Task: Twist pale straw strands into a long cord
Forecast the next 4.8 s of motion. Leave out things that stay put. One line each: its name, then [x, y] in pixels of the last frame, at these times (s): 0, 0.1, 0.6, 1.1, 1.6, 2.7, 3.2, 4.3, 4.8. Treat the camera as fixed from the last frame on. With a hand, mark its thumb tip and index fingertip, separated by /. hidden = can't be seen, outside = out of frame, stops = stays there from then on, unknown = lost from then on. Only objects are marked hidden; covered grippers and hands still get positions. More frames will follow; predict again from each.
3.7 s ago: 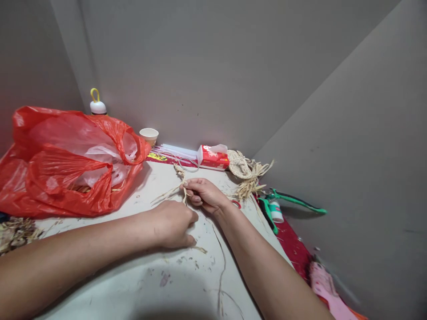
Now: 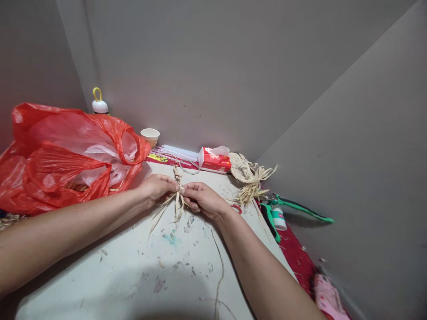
right hand: [180, 193]/[186, 198] [179, 193]/[186, 198] [180, 192]/[185, 197] [181, 189]/[187, 197] [180, 193]/[186, 198] [177, 194]/[187, 201] [184, 193]/[188, 201] [191, 179]/[191, 186] [177, 193]/[178, 196]

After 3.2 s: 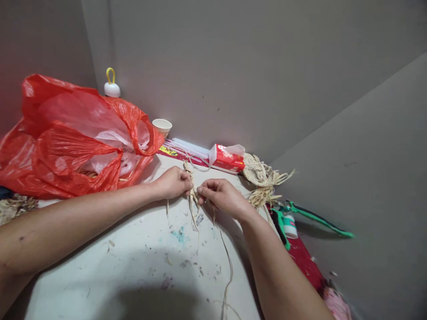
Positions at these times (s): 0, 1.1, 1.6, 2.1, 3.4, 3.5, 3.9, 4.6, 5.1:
left hand: [193, 186]/[192, 193] [194, 185]/[195, 187] [194, 184]/[194, 185] [192, 188]/[196, 191] [187, 202]/[190, 207] [187, 206]/[192, 210] unknown
right hand: [196, 189]/[200, 198] [206, 176]/[205, 183] [191, 189]/[191, 192] [190, 184]/[190, 194] [190, 191]/[203, 196] [189, 190]/[201, 197] [186, 191]/[192, 198] [191, 189]/[194, 195] [190, 192]/[193, 198]

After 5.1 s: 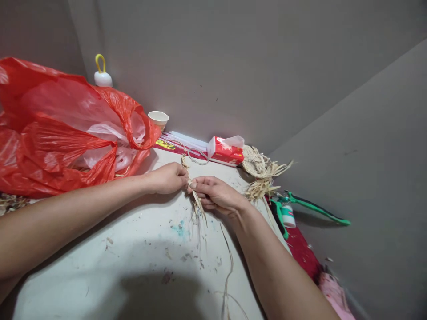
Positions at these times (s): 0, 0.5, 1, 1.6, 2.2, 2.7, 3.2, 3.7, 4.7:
left hand: [187, 183]/[187, 191] [190, 187]/[186, 193] [188, 186]/[181, 189] [190, 185]/[184, 187] [189, 182]/[178, 180] [192, 183]/[182, 184] [192, 187]/[186, 191] [185, 188]/[185, 196] [186, 181]/[187, 184]
right hand: [189, 187]/[192, 192] [186, 189]/[191, 197] [194, 193]/[198, 203] [183, 205]/[184, 216] [184, 194]/[180, 187] [199, 176]/[199, 186] [187, 182]/[191, 196] [188, 187]/[191, 195] [190, 187]/[190, 193]

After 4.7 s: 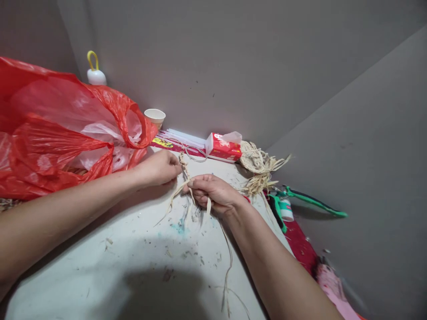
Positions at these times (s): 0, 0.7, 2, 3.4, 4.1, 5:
left hand: [184, 180]/[185, 182] [188, 188]/[187, 197] [191, 187]/[182, 189] [195, 190]/[194, 196] stops
right hand: [188, 185]/[188, 191] [186, 190]/[187, 198] [182, 203]/[182, 212] [191, 172]/[195, 183] [215, 165]/[217, 174] [214, 189]/[215, 189]

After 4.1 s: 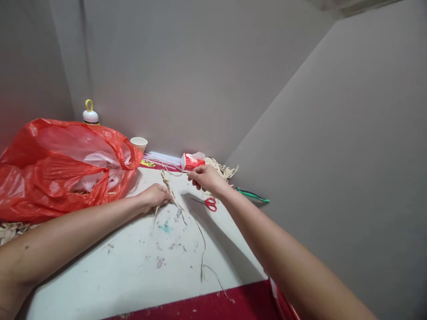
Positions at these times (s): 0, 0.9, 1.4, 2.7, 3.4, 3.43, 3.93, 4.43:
left hand: [174, 198]/[174, 203] [176, 196]/[175, 201] [176, 195]/[169, 200] [174, 195]/[168, 199] [173, 196]/[166, 200] [173, 196]/[166, 200] [171, 196]/[172, 203] [166, 195]/[166, 201]
right hand: [188, 177]/[190, 184] [188, 193]/[190, 194] [178, 198]/[181, 203] [172, 200]/[172, 197] [180, 201]/[177, 205] [180, 201]/[177, 205] [172, 194]/[174, 201] [171, 199]/[171, 204]

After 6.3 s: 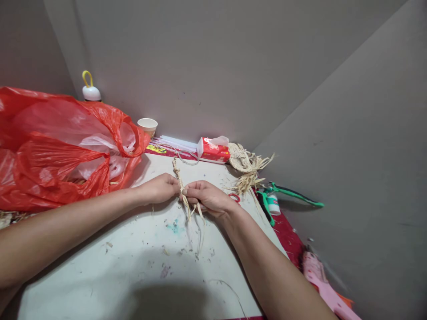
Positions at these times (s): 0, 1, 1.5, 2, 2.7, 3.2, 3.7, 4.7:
right hand: [181, 194]/[189, 199] [183, 193]/[186, 196] [181, 187]/[193, 200] [185, 194]/[189, 199] [184, 195]/[184, 202] [186, 207]/[181, 202] [193, 182]/[192, 189] [178, 197]/[183, 202]

